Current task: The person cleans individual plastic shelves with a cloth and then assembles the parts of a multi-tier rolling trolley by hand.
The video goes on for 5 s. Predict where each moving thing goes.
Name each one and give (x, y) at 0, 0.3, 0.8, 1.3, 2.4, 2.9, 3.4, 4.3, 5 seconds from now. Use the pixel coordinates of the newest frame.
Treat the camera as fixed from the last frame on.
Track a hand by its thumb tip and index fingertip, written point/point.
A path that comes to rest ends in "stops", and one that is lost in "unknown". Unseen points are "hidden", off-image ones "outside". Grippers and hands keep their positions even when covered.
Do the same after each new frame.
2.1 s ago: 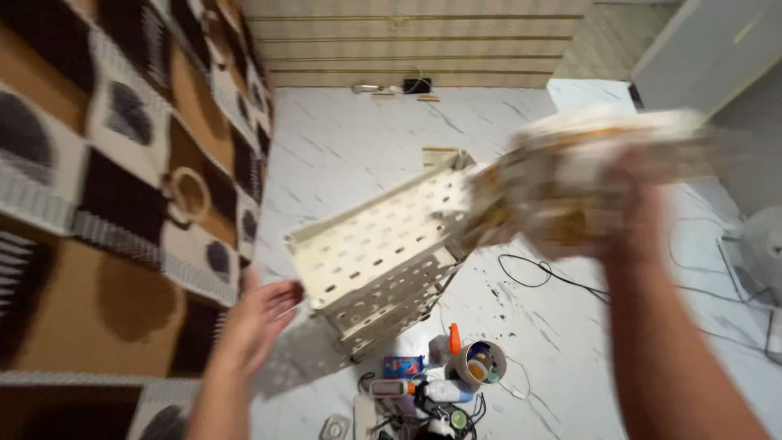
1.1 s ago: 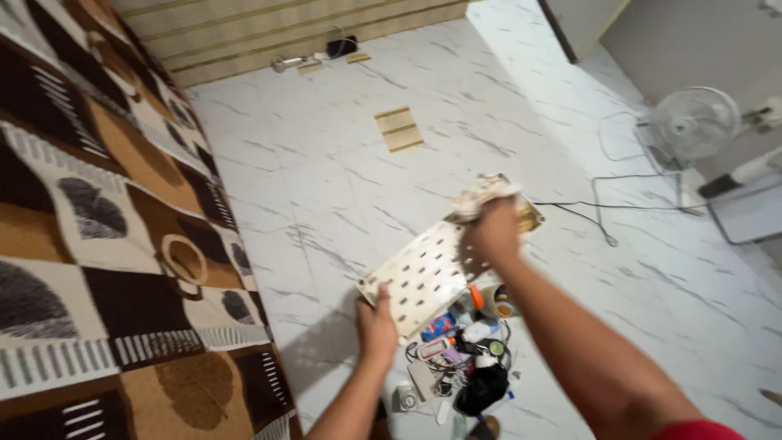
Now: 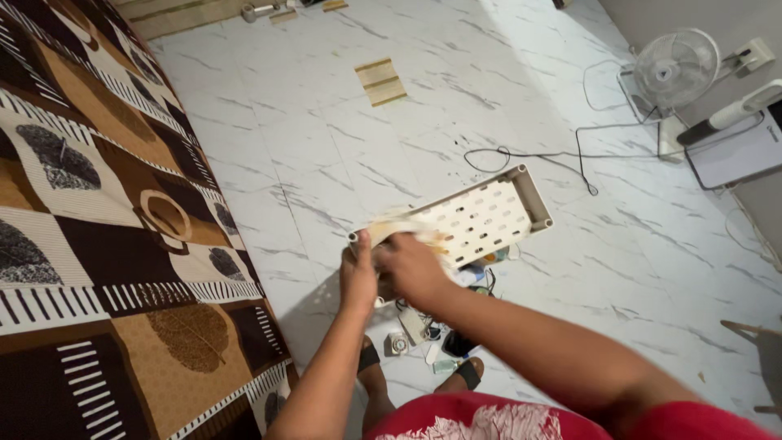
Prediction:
cream multi-tier rolling trolley: (452, 232) (453, 235) (447, 233) (442, 240) (449, 247) (444, 238) (433, 250) (416, 253) (430, 246)
white and yellow patterned cloth: (397, 238) (392, 242) (396, 239) (493, 212) (445, 256) (515, 208) (453, 246) (442, 233) (390, 258)
left hand: (357, 233)/(366, 247) (351, 239)/(366, 256) (354, 236)/(364, 244) (358, 234)/(367, 249) (362, 237)/(361, 252) (354, 233)/(361, 253) (368, 249)/(347, 253) (494, 241)/(502, 214) (416, 282)/(440, 257)
right hand: (397, 283)/(391, 253) (403, 268)/(398, 256) (377, 277)/(381, 273) (505, 250)/(514, 245) (390, 291)/(404, 278) (488, 218)/(499, 193) (518, 203)/(529, 190) (513, 210)/(495, 205) (516, 205)/(499, 202)

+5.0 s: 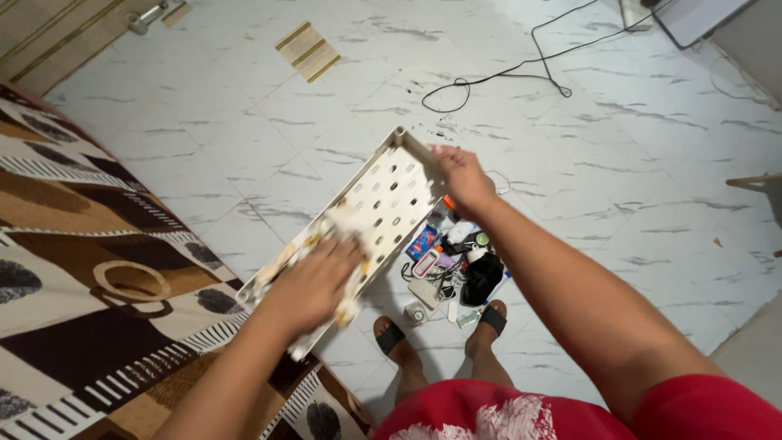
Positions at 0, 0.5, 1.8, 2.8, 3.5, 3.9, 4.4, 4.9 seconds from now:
cream multi-tier rolling trolley: (349, 237) (346, 231) (347, 238) (342, 241) (353, 244) (326, 286) (358, 268) (317, 248)
white and yellow patterned cloth: (320, 259) (368, 203) (342, 237) (342, 234) (300, 293) (317, 283) (397, 228) (279, 288)
left hand: (346, 281)/(364, 245) (421, 194)/(414, 156) (394, 234)/(357, 202) (431, 225)/(425, 181) (348, 336)/(332, 326) (286, 233)/(287, 229) (229, 327)/(267, 319) (209, 316)/(255, 291)
right hand: (437, 150)/(422, 152) (440, 152)/(422, 152) (436, 158)/(424, 159) (433, 159)/(415, 153) (436, 156)/(423, 158) (370, 223)/(354, 174) (399, 257)/(383, 220) (241, 341)/(237, 326)

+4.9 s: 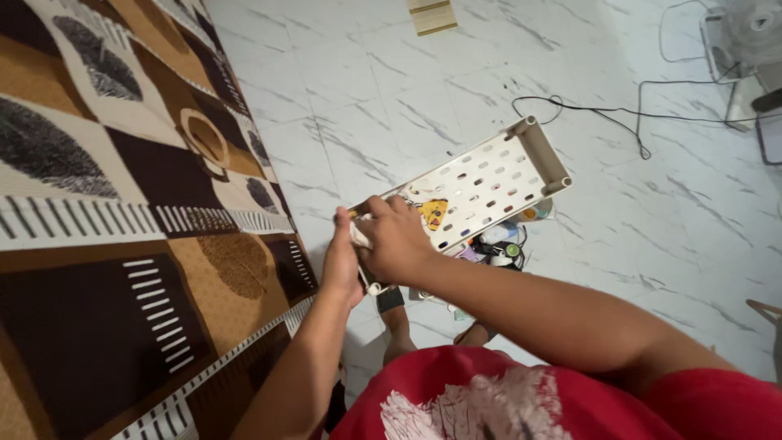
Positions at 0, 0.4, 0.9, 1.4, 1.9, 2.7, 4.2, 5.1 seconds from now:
cream multi-tier rolling trolley: (459, 205) (462, 206) (451, 199) (448, 215) (469, 204) (462, 199) (478, 216) (476, 207)
white and yellow patterned cloth: (403, 222) (405, 237) (384, 225) (497, 181) (449, 191) (471, 188) (484, 208) (439, 192)
left hand: (339, 213)/(373, 214) (344, 209)/(367, 210) (340, 209)/(370, 208) (346, 208)/(375, 209) (352, 205)/(379, 209) (356, 206)/(381, 212) (370, 214)/(388, 230) (370, 214)/(388, 214)
right hand: (362, 250)/(363, 235) (385, 281)/(375, 257) (379, 218)/(379, 204) (532, 156)/(538, 151) (382, 248)/(371, 218) (391, 244)/(382, 214) (439, 268)/(441, 263) (459, 214)/(461, 185)

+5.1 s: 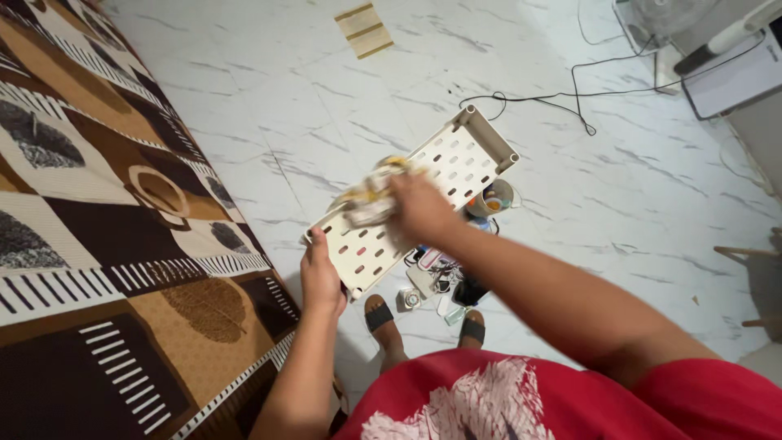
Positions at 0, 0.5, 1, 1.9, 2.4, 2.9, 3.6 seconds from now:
cream multi-tier rolling trolley: (415, 203) (430, 193) (433, 184) (443, 196) (437, 198) (444, 213) (423, 222)
white and yellow patterned cloth: (379, 196) (352, 231) (423, 262) (403, 266) (347, 235) (388, 186) (481, 115)
left hand: (313, 230)/(336, 226) (313, 222)/(339, 218) (373, 251)/(357, 244) (370, 266)/(370, 248) (387, 277)/(357, 248) (375, 280)/(355, 248) (359, 287)/(350, 268)
right hand: (401, 212)/(398, 185) (378, 264)/(367, 211) (464, 299)/(451, 247) (421, 292)/(421, 250) (348, 255)/(334, 218) (382, 206)/(377, 181) (504, 120)/(491, 97)

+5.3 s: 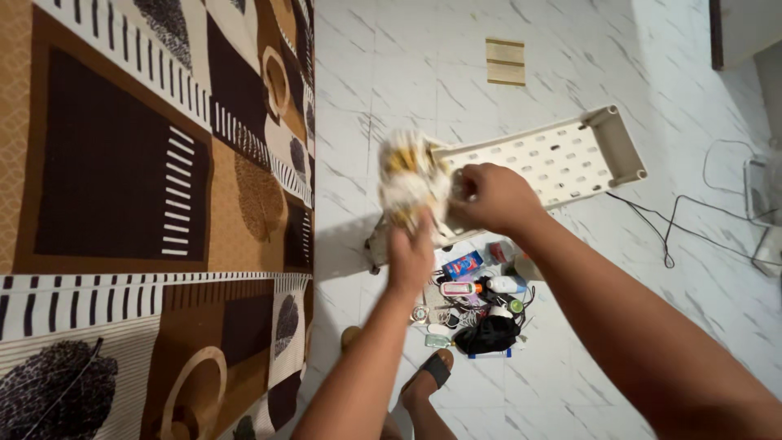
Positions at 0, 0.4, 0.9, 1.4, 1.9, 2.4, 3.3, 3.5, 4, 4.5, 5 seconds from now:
cream multi-tier rolling trolley: (513, 183) (516, 181) (528, 179) (530, 189) (524, 199) (484, 239) (461, 222) (461, 226) (458, 228) (458, 235) (449, 230)
white and yellow patterned cloth: (413, 183) (415, 191) (408, 181) (408, 326) (449, 264) (479, 218) (486, 226) (434, 230) (424, 239) (502, 210) (525, 223)
left hand: (425, 212)/(431, 207) (417, 200)/(405, 171) (396, 149)/(372, 150) (385, 321)/(396, 309) (425, 252)/(412, 226) (429, 241)/(427, 247) (408, 191)/(408, 192) (405, 195)/(410, 198) (401, 201)/(403, 199) (409, 205)/(411, 203) (405, 200)/(408, 196)
right hand: (444, 206)/(461, 195) (453, 213)/(459, 193) (458, 207)/(462, 190) (475, 331)/(489, 297) (491, 218)/(499, 201) (445, 227)/(447, 202) (437, 228)/(441, 206) (404, 233)/(405, 220) (422, 258)/(418, 234) (505, 208)/(506, 198) (570, 220)/(543, 210)

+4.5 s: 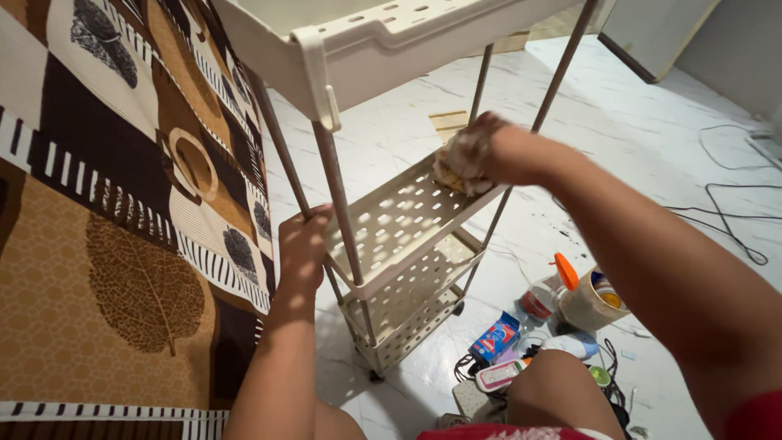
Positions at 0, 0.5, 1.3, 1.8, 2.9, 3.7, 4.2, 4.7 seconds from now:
cream multi-tier rolling trolley: (409, 210) (397, 213) (410, 203) (413, 199) (416, 209) (427, 199) (431, 196) (436, 197)
white and yellow patterned cloth: (464, 161) (489, 134) (618, 182) (478, 154) (486, 169) (451, 211) stops
left hand: (327, 208)/(334, 208) (322, 206)/(329, 202) (326, 202)/(335, 201) (344, 197)/(356, 203) (348, 203)/(357, 204) (349, 197)/(360, 215) (353, 203)/(362, 217) (357, 205)/(362, 221)
right hand: (462, 150)/(463, 146) (548, 82)/(499, 94) (641, 102)/(635, 110) (427, 196)/(435, 196) (458, 182)/(463, 178) (401, 260)/(411, 258) (412, 274)/(425, 282) (430, 275)/(445, 278)

